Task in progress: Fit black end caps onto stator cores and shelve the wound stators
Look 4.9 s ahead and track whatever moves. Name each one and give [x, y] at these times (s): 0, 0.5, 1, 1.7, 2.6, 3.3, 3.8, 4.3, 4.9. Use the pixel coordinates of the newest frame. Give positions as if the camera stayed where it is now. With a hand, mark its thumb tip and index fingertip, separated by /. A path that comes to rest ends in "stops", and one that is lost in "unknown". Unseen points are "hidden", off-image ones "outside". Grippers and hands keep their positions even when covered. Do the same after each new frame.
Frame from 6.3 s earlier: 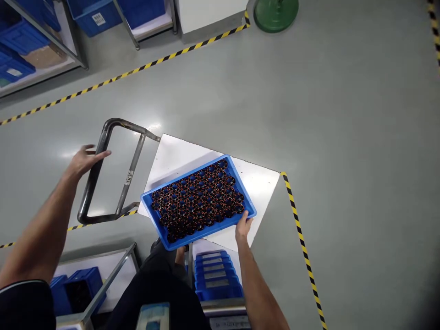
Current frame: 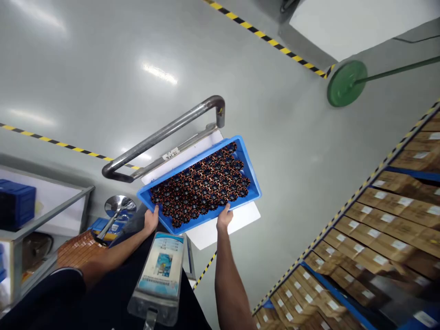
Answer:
blue tray of wound stators: [201, 186] [205, 190] [205, 187] [207, 182] [208, 173] [214, 163] stops
blue tray of wound stators: hidden hidden hidden [156, 314] [156, 314] [156, 314] [155, 319] outside [188, 275]
left hand: [159, 205]/[159, 210] [160, 207]/[159, 210] [159, 193]/[145, 185] [167, 185]/[161, 181] unknown
right hand: [218, 201]/[220, 201] [225, 205]/[225, 206] [226, 202]/[230, 202] [196, 224]/[194, 224] [194, 232]/[192, 230] outside outside outside [191, 309]/[180, 309]

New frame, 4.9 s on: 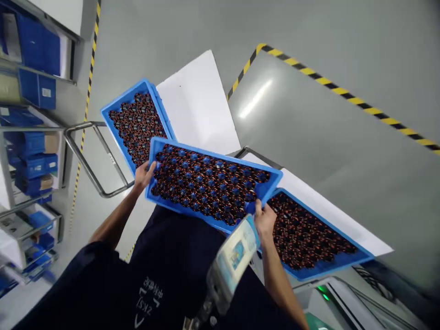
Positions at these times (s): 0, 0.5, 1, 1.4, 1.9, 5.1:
blue tray of wound stators: [208, 186] [150, 165] [138, 145] [132, 143] [131, 141] [150, 155]
blue tray of wound stators: [309, 237] [309, 237] hidden hidden hidden [286, 224]
left hand: [155, 165]/[154, 172] [116, 181]/[126, 184] [140, 188]/[147, 188] [145, 186]/[151, 185] [148, 185]/[154, 185] [341, 220]/[327, 201]
right hand: [255, 200]/[255, 212] [180, 131]/[188, 134] [121, 105]/[131, 101] [108, 111]/[118, 105] [104, 113]/[117, 110] [289, 247]/[284, 246]

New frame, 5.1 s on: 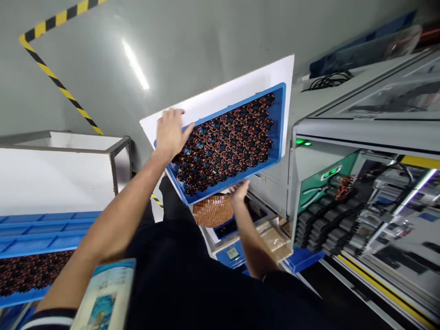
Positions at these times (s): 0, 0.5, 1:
blue tray of wound stators: [223, 145] [224, 146] [191, 153]
left hand: [197, 124]/[184, 116] [209, 123]/[206, 123] [147, 169]/[148, 169]
right hand: [229, 171]/[229, 171] [228, 172]/[226, 171] [213, 169]/[213, 172]

